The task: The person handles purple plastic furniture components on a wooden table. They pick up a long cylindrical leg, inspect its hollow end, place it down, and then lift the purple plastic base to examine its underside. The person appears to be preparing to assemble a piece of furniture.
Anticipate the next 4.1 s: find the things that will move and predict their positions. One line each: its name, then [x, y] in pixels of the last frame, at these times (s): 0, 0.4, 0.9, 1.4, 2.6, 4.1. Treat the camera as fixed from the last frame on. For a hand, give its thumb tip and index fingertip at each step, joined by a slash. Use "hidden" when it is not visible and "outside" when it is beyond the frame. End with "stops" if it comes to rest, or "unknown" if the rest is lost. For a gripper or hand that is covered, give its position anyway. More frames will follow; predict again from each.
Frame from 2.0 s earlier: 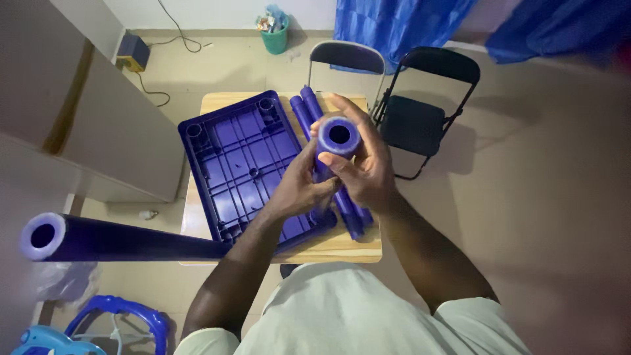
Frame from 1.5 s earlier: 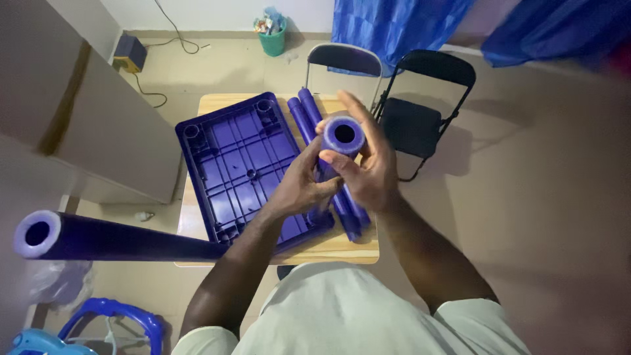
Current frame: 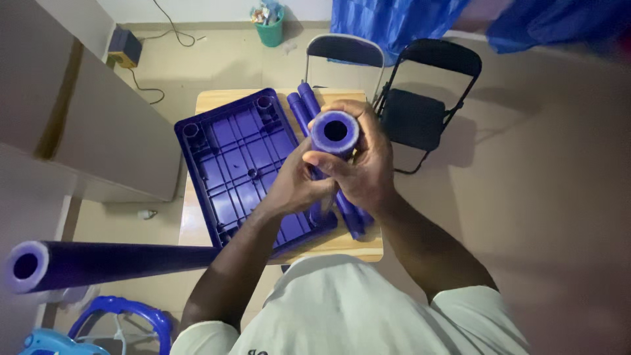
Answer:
purple plastic table leg: [328, 164] [319, 167] [253, 141] [230, 134] [338, 192] [357, 169]
left hand: [336, 182]/[335, 138] [333, 181]/[328, 139] [246, 131]/[233, 96] [187, 103]/[182, 88] [295, 166]/[290, 137] [366, 221]/[354, 200]
right hand: [310, 159]/[330, 112] [322, 168]/[319, 112] [321, 184]/[315, 163] [333, 201]/[340, 174] [410, 190]/[373, 184] [360, 211]/[368, 195]

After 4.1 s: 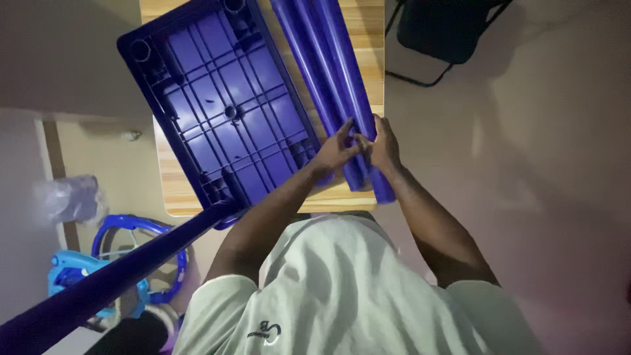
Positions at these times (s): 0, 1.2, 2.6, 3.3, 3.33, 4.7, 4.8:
purple plastic table leg: [353, 89] [350, 78] [303, 60] stops
purple plastic table leg: [123, 274] [123, 274] [123, 274] [123, 274] [123, 274] [54, 200] [50, 205]
left hand: [362, 148]/[350, 119] [358, 168]/[347, 142] [252, 184]/[249, 176] [201, 221]/[198, 211] [197, 221]/[191, 209] outside [10, 193]/outside
right hand: [356, 135]/[368, 115] [354, 124]/[370, 102] [325, 122]/[337, 92] [291, 124]/[289, 112] [290, 126]/[288, 114] [260, 149]/[255, 135] [226, 158]/[219, 140]

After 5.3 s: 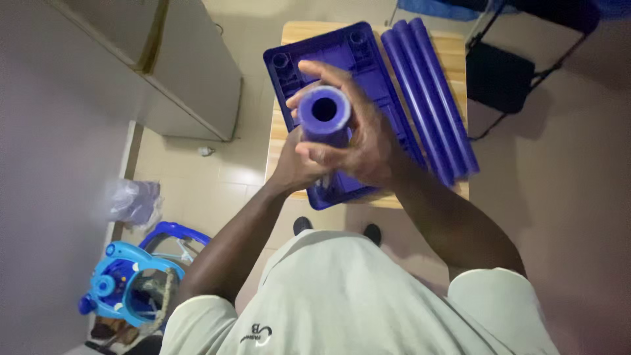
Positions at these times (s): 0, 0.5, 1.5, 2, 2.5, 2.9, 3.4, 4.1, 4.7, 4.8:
purple plastic table leg: [323, 146] [338, 147] [329, 136] [322, 136] [322, 131] [323, 129] stops
left hand: [339, 157]/[338, 133] [347, 169]/[341, 140] [334, 158]/[323, 121] [333, 154]/[335, 144] [337, 146]/[324, 119] [337, 144]/[327, 112] [338, 141]/[324, 111] [339, 138]/[324, 104] [342, 140]/[329, 96] [341, 141]/[328, 94]
right hand: [302, 150]/[309, 68] [317, 144]/[332, 106] [308, 139]/[304, 104] [297, 136]/[298, 92] [297, 122]/[303, 84] [298, 115]/[310, 82] [297, 118]/[305, 73] [301, 111]/[309, 66] [305, 120]/[316, 70] [316, 123]/[315, 70]

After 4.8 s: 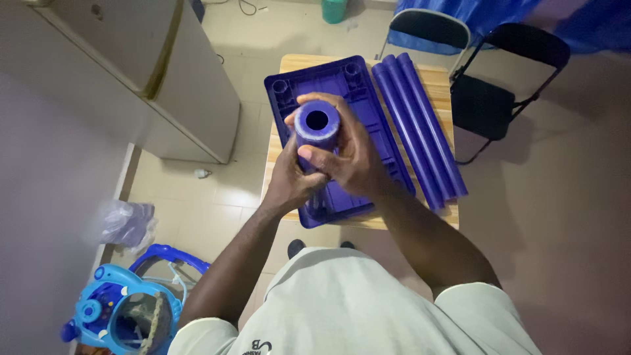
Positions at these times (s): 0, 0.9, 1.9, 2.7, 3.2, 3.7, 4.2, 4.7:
left hand: [331, 170]/[320, 126] [329, 168]/[320, 123] [329, 168]/[318, 125] [326, 172]/[318, 130] [323, 170]/[318, 130] [328, 167]/[317, 130] [330, 167]/[321, 135] [331, 170]/[323, 138]
right hand: [306, 154]/[307, 105] [306, 154]/[304, 102] [301, 156]/[308, 110] [300, 162]/[302, 109] [298, 161]/[307, 101] [292, 157]/[309, 103] stops

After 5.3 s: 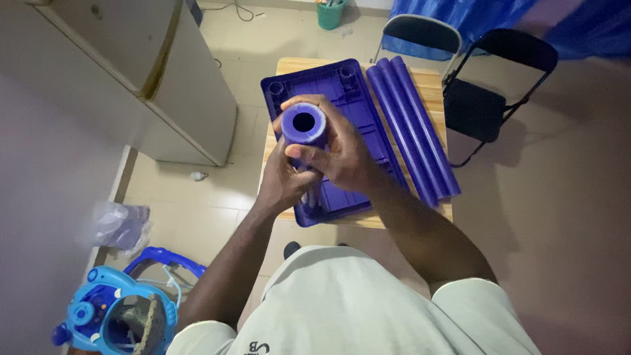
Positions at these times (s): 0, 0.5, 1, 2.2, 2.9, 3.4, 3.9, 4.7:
left hand: [321, 169]/[312, 132] [324, 170]/[315, 140] [325, 176]/[325, 147] [324, 175]/[317, 137] [334, 171]/[320, 126] [324, 175]/[316, 129] stops
right hand: [291, 155]/[287, 109] [291, 152]/[295, 114] [288, 151]/[294, 110] [297, 159]/[293, 114] [293, 150]/[311, 102] [298, 157]/[307, 103] [302, 163]/[298, 109] [299, 161]/[301, 110]

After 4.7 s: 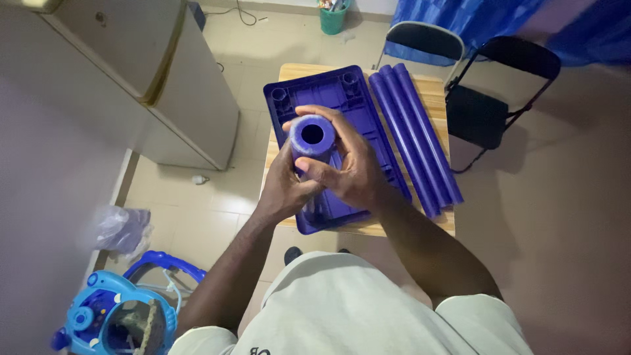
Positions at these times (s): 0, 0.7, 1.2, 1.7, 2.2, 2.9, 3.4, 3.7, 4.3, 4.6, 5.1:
right hand: [303, 167]/[306, 116] [294, 165]/[310, 116] [296, 165]/[308, 112] [304, 168]/[308, 120] [303, 169]/[303, 120] [295, 165]/[313, 116] [300, 163]/[308, 115] [298, 162]/[313, 113] [307, 168]/[307, 118] [298, 159]/[318, 109] [306, 162]/[313, 110]

